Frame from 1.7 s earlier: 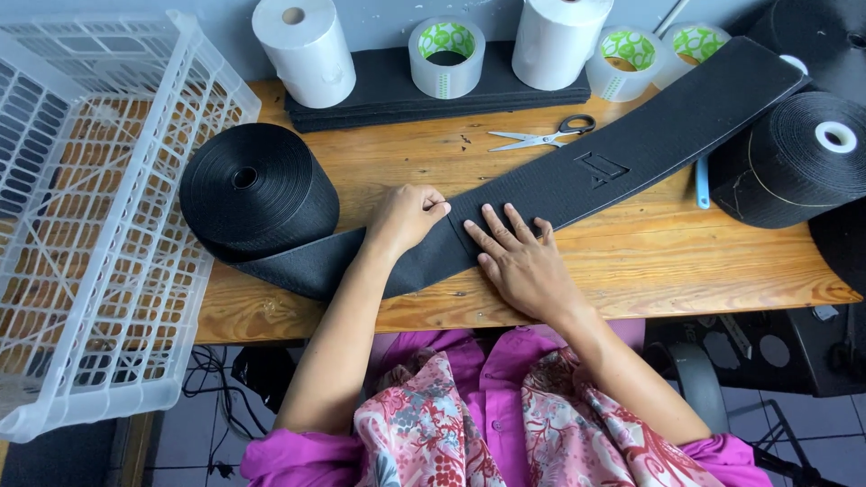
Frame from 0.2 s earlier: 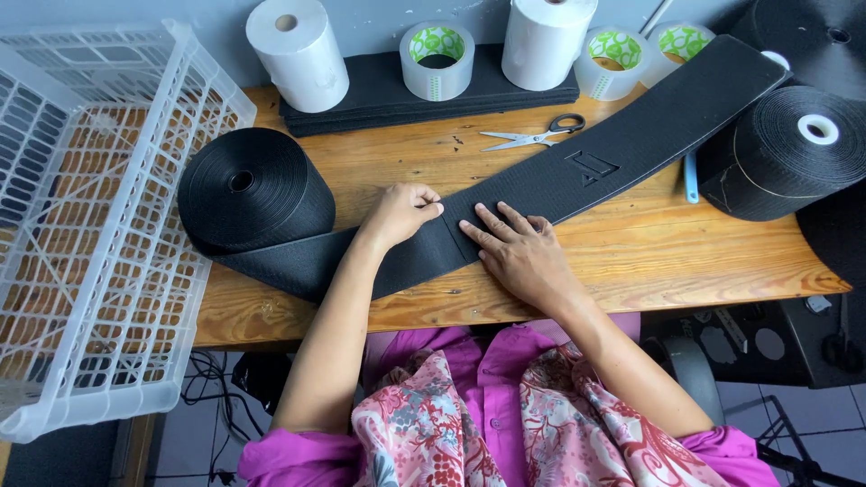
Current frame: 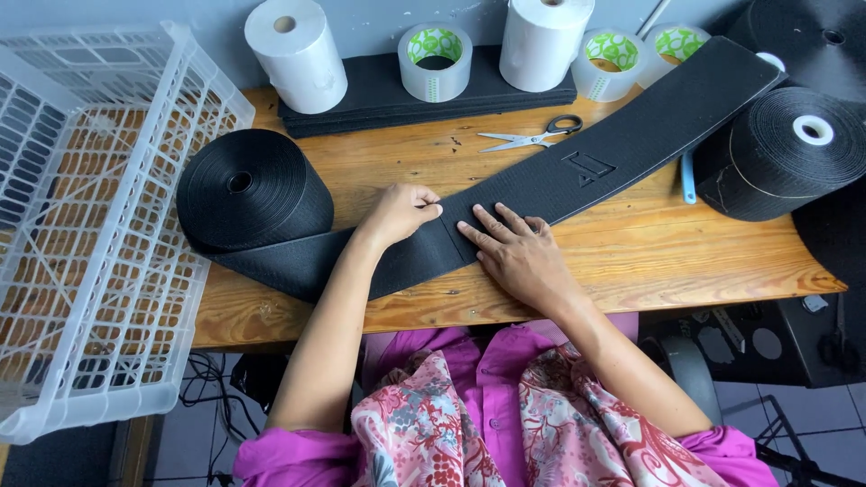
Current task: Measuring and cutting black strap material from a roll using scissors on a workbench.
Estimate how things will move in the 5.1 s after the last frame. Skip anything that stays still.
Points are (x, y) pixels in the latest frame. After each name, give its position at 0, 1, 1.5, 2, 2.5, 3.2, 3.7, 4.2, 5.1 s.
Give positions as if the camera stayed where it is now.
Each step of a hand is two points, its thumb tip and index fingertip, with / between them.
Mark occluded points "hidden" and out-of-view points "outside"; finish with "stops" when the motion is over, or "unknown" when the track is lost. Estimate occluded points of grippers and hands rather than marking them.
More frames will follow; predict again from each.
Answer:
black-handled scissors: (537, 138) (537, 138) (537, 138) (532, 142) (508, 153) (506, 153) (504, 152) (503, 144) (513, 326)
right hand: (483, 255)/(462, 229) (482, 256)/(467, 229) (582, 178)/(574, 166) (548, 139)/(550, 125) (527, 144)/(507, 125) (540, 140)/(511, 123) (538, 142)/(510, 125) (529, 139)/(526, 123) (528, 350)/(522, 368)

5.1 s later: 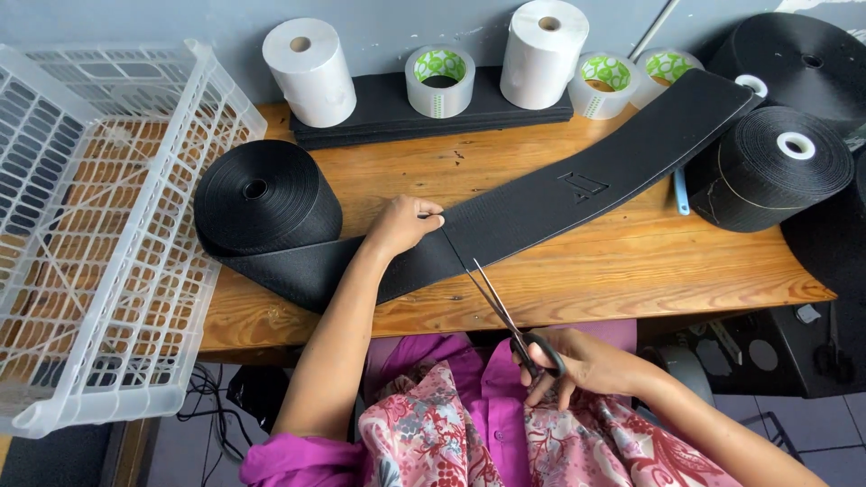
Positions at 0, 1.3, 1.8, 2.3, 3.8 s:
black-handled scissors: (516, 329) (493, 305) (491, 299) stops
right hand: (531, 351)/(524, 370) (499, 313)/(498, 345) (496, 302)/(498, 341) (494, 298)/(497, 337) (492, 298)/(500, 333)

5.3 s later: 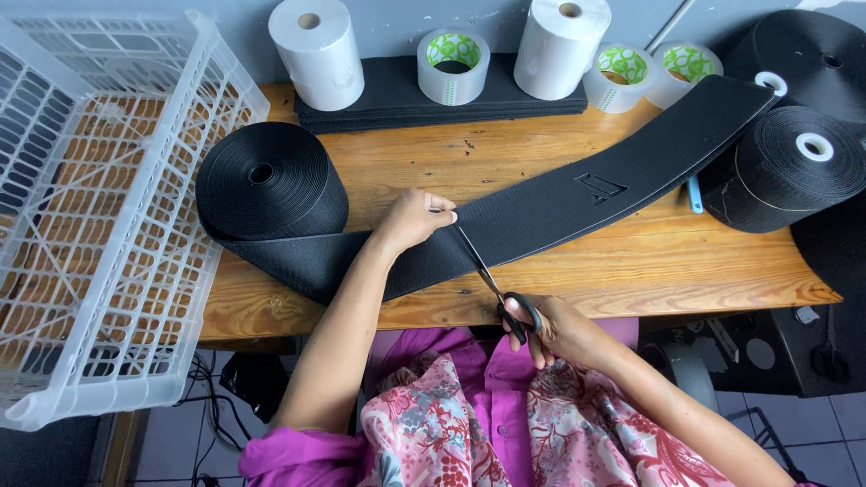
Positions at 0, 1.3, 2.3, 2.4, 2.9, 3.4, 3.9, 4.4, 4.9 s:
right hand: (507, 302)/(508, 331) (503, 311)/(507, 337) (499, 296)/(499, 328) (497, 293)/(497, 326) (490, 282)/(490, 317) (490, 288)/(492, 317) (493, 291)/(493, 318) stops

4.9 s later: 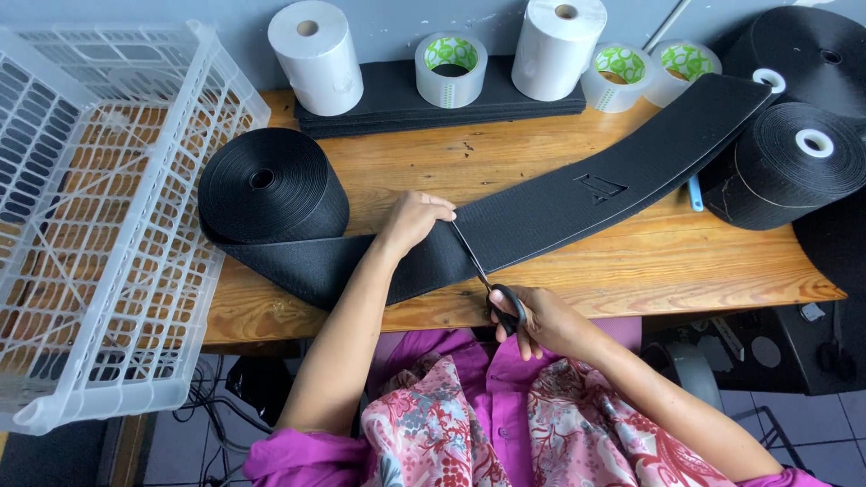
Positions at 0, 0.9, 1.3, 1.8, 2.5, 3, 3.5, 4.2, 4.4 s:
right hand: (491, 295)/(495, 322) (491, 293)/(496, 322) (492, 294)/(498, 322) (492, 293)/(498, 320) (492, 294)/(498, 321) (490, 292)/(495, 320) (487, 287)/(489, 317) (481, 273)/(482, 309) (480, 268)/(481, 307)

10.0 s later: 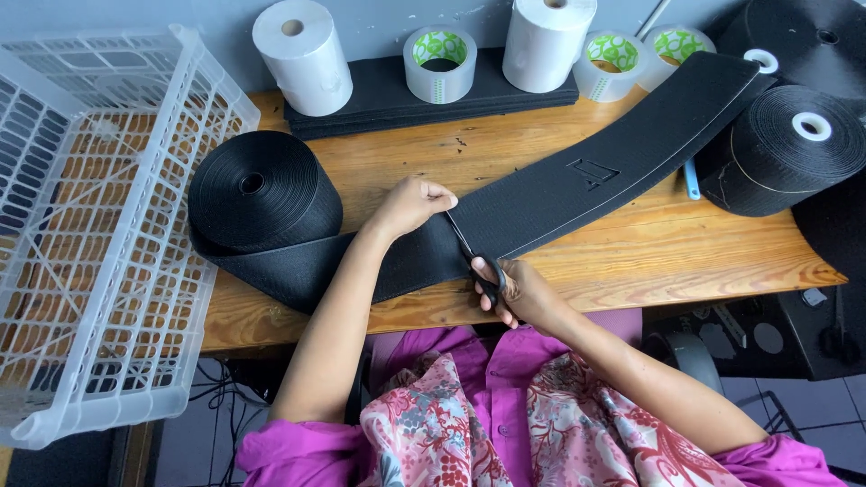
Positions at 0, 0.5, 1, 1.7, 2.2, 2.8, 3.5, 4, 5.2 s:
black-handled scissors: (474, 257) (475, 260) (472, 255) (473, 256) (470, 253) (471, 252) (506, 288) (541, 270) (541, 275)
left hand: (454, 203)/(459, 202) (453, 205)/(459, 203) (455, 207)/(460, 205) (455, 207)/(459, 204) (456, 206)/(460, 203) (456, 205)/(460, 202) (455, 210)/(460, 206) (451, 207)/(455, 204) (439, 181)/(443, 181)
right hand: (474, 260)/(479, 286) (475, 262)/(481, 290) (472, 261)/(480, 288) (473, 258)/(480, 286) (468, 258)/(477, 289) (467, 255)/(479, 284) (516, 305)/(527, 317) (580, 282)/(573, 261) (488, 220)/(491, 194)

